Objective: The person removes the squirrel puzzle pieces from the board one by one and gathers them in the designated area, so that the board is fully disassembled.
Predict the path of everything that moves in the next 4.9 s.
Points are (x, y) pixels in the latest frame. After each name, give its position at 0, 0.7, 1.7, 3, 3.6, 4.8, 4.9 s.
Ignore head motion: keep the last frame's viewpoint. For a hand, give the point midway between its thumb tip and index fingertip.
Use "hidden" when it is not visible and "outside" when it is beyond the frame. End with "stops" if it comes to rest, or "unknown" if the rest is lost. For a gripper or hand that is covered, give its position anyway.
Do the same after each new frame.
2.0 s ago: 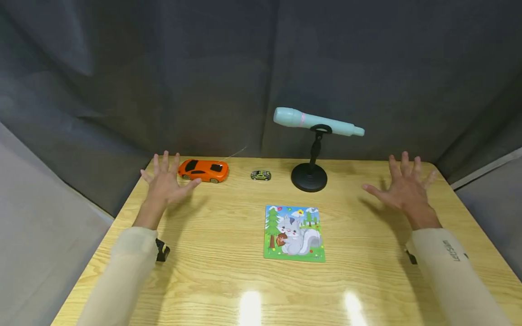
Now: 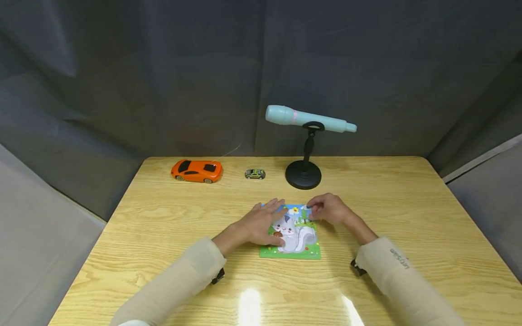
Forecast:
puzzle piece with small trees and sky: (304, 215) (304, 215) (305, 215) (309, 210) (346, 202) (371, 208) (371, 208)
left hand: (294, 224) (300, 240) unknown
right hand: (315, 210) (312, 215) (313, 215) (321, 202) (357, 196) (380, 197) (377, 195)

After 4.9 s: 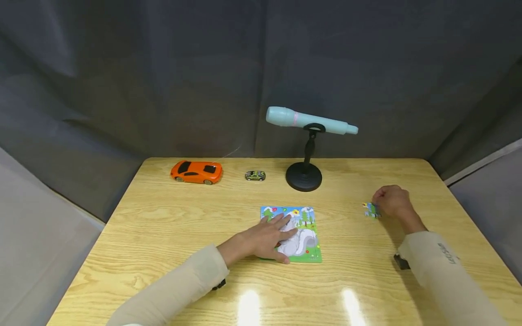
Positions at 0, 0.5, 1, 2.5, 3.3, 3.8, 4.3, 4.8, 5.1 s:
blue puzzle piece with squirrel ear: (289, 212) (289, 212) (289, 212) (288, 214) (307, 210) (333, 205) (348, 206) stops
right hand: (378, 197) (349, 195) (315, 206) (300, 210) (319, 204) (344, 200) (357, 201) stops

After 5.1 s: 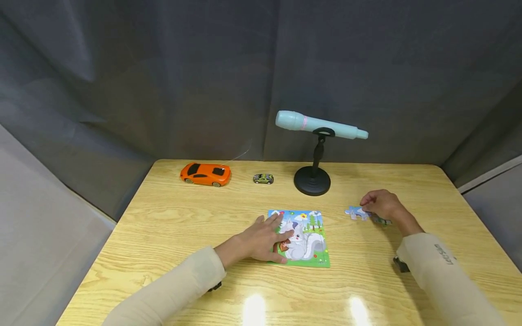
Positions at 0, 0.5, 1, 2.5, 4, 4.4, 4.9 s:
puzzle piece with large green treetop: (276, 215) (276, 215) (276, 215) (279, 218) (315, 211) (333, 209) (338, 212)
right hand: (366, 205) (356, 202) (324, 206) (291, 214) (326, 203) (342, 200) (345, 203)

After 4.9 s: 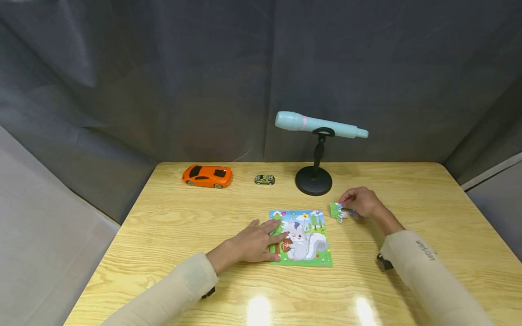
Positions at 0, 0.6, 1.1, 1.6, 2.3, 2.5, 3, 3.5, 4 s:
puzzle piece with squirrel tail: (317, 237) (317, 237) (317, 237) (318, 236) (316, 236) (316, 236) (315, 235) (315, 236) (331, 230)
right hand: (346, 202) (347, 202) (336, 208) (320, 223) (317, 229) (317, 228) (319, 226) (320, 225) (336, 219)

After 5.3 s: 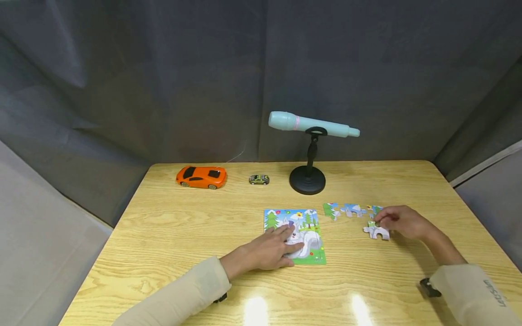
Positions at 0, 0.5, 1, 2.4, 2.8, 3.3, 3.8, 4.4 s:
right hand: (382, 219) (391, 221) (389, 220) (303, 218) (299, 221) stops

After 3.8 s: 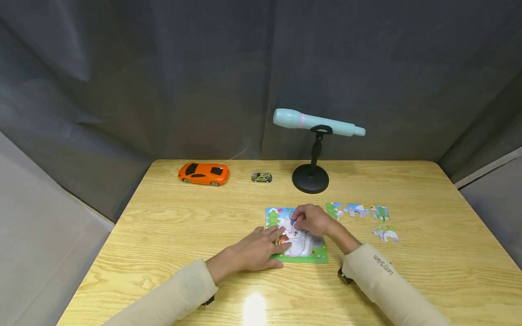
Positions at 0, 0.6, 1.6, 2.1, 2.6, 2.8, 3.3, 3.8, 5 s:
puzzle piece with squirrel face: (293, 231) (292, 231) (334, 228) (356, 232) (364, 235) stops
right hand: (301, 221) (300, 219) (340, 213) (360, 216) (365, 220) (364, 220) (358, 217) (333, 212) (293, 224)

